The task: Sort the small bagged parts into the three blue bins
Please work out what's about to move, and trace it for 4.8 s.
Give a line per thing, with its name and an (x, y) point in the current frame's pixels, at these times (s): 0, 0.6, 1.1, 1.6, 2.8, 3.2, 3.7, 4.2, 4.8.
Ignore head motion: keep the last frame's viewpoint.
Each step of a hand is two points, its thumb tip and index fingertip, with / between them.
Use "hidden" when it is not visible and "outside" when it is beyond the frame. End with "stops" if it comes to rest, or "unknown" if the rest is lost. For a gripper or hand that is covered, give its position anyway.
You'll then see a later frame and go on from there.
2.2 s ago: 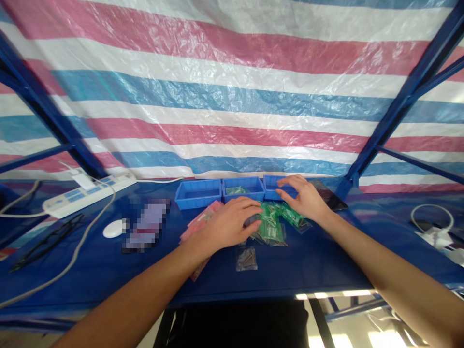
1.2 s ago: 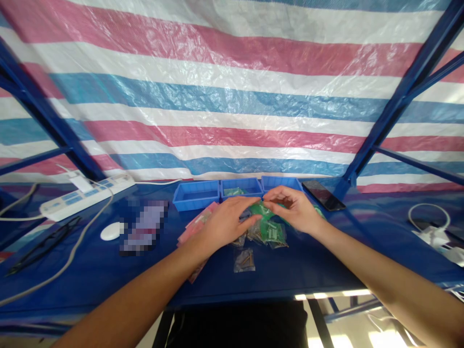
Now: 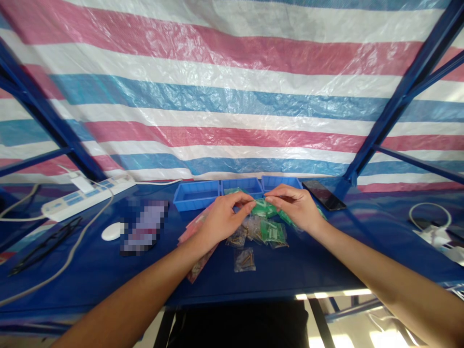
small green parts bag: (261, 207) (262, 208) (260, 203) (259, 203) (238, 183) (246, 192) (246, 192) hidden hidden
small green parts bag: (273, 231) (273, 231) (273, 231) (273, 231) (273, 231) (273, 231) (271, 228) (271, 213) (260, 204)
left hand: (255, 204)/(257, 206) (259, 207)/(259, 211) (260, 214)/(263, 196) (257, 206)/(256, 189) (242, 193)/(242, 180) (247, 208)/(244, 188) (244, 200)/(247, 195) (257, 214)/(261, 198) (257, 205)/(254, 187)
right hand: (269, 202)/(266, 198) (267, 202)/(265, 200) (268, 204)/(266, 188) (268, 201)/(271, 210) (271, 196)/(265, 199) (269, 199)/(263, 201) (265, 244)/(259, 222) (270, 205)/(267, 193) (275, 194)/(267, 184)

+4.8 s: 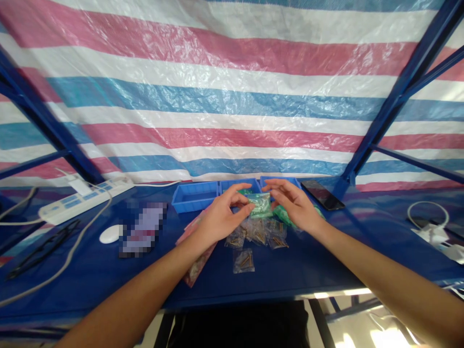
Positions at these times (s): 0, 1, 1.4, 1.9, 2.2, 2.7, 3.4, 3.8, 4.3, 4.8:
small green parts bag: (259, 205) (259, 207) (259, 205) (262, 206) (245, 188) stops
small clear bag of metal parts: hidden hidden hidden hidden hidden hidden (260, 229) (258, 230) (258, 225) (257, 211)
left hand: (255, 206)/(253, 187) (257, 217)/(265, 199) (255, 204)/(254, 194) (255, 213)/(262, 208) (243, 192)/(236, 181) (244, 197)/(245, 186) (243, 197)/(246, 193) (246, 201)/(249, 197) (248, 205)/(252, 202) (256, 210)/(259, 202)
right hand: (273, 194)/(266, 184) (265, 205)/(261, 192) (266, 206)/(263, 205) (268, 203)/(276, 212) (271, 193)/(260, 204) (267, 200)/(258, 206) (258, 247)/(253, 225) (257, 244)/(255, 231) (257, 232)/(256, 233) (263, 207)/(263, 209)

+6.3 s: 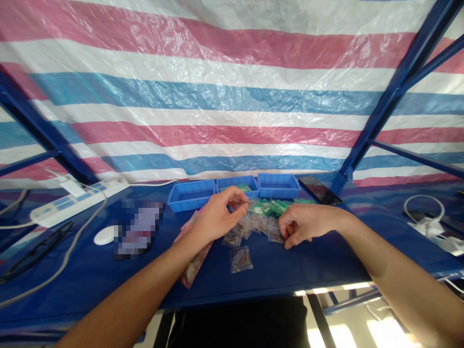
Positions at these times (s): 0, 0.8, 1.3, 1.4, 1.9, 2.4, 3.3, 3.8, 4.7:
small clear bag of metal parts: (245, 204) (244, 193) (243, 196) (244, 197) (251, 199) (250, 197) (252, 199) (258, 204) (259, 207)
left hand: (249, 206)/(247, 204) (244, 195)/(237, 188) (246, 197)/(244, 194) (247, 198)/(243, 194) (252, 203)/(256, 198) (248, 197)/(245, 193) (250, 200)/(251, 192) (255, 206)/(258, 200) (254, 209)/(259, 205)
right hand: (289, 252)/(291, 243) (298, 230)/(294, 228) (277, 217)/(277, 214) (274, 216)/(275, 210) (268, 205)/(269, 202) (269, 209)/(262, 203) (260, 215)/(257, 207) (262, 207)/(262, 208) (269, 209)/(263, 205)

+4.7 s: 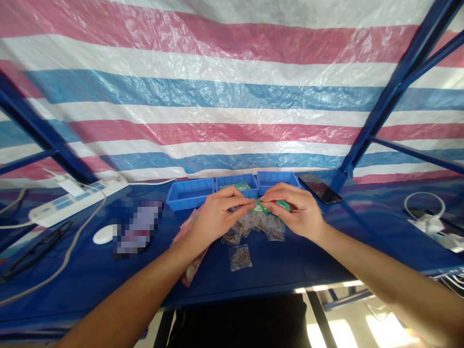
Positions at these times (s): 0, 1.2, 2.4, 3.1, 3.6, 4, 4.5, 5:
left hand: (253, 208)/(258, 203) (250, 201)/(257, 188) (253, 207)/(257, 207) (254, 211)/(259, 209) (255, 211)/(259, 208) (254, 211)/(261, 205) (254, 204)/(259, 201) (256, 206)/(262, 204)
right hand: (268, 207)/(262, 203) (269, 205)/(267, 203) (269, 206)/(267, 204) (268, 213)/(263, 210) (267, 213)/(262, 211) (265, 212)/(258, 210) (264, 204)/(261, 194) (264, 206)/(260, 197)

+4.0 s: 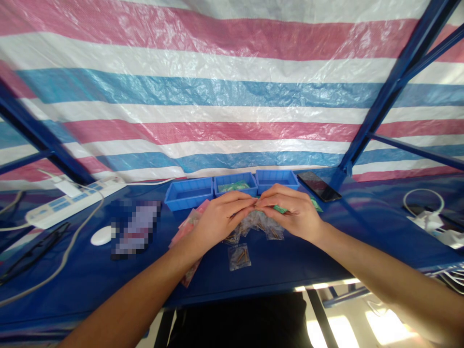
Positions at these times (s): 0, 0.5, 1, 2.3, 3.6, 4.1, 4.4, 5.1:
small clear bag of metal parts: (257, 206) (257, 200) (256, 201) (257, 201) (277, 183) stops
small clear bag of metal parts: hidden hidden hidden hidden (249, 220) (246, 228) (244, 224) (250, 208)
left hand: (252, 211)/(259, 204) (252, 203)/(258, 200) (254, 205)/(260, 203) (251, 204)/(253, 198) (243, 209)/(236, 213) (244, 211)/(239, 214) (243, 209)/(244, 208) (246, 204)/(250, 188)
right hand: (263, 212)/(256, 209) (262, 203)/(259, 193) (263, 205)/(258, 196) (264, 200)/(261, 192) (259, 216)/(254, 205) (246, 233)/(242, 226) (250, 223)/(244, 223) (253, 213)/(252, 201)

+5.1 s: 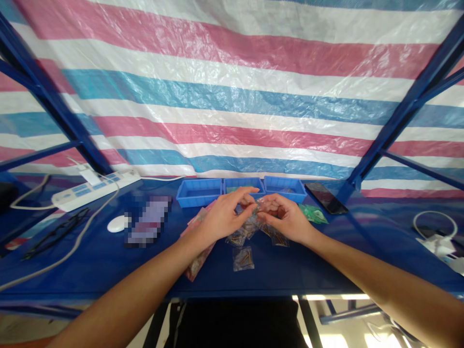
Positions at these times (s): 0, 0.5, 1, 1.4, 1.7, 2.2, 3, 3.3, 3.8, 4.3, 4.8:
right hand: (261, 217)/(260, 205) (262, 214)/(261, 204) (264, 212)/(261, 208) (265, 210)/(264, 205) (266, 208)/(267, 204) (265, 209)/(265, 205) (264, 204)/(262, 204) (263, 205)/(261, 204) (262, 205)/(261, 203) (264, 203)/(264, 200) (267, 205)/(267, 200)

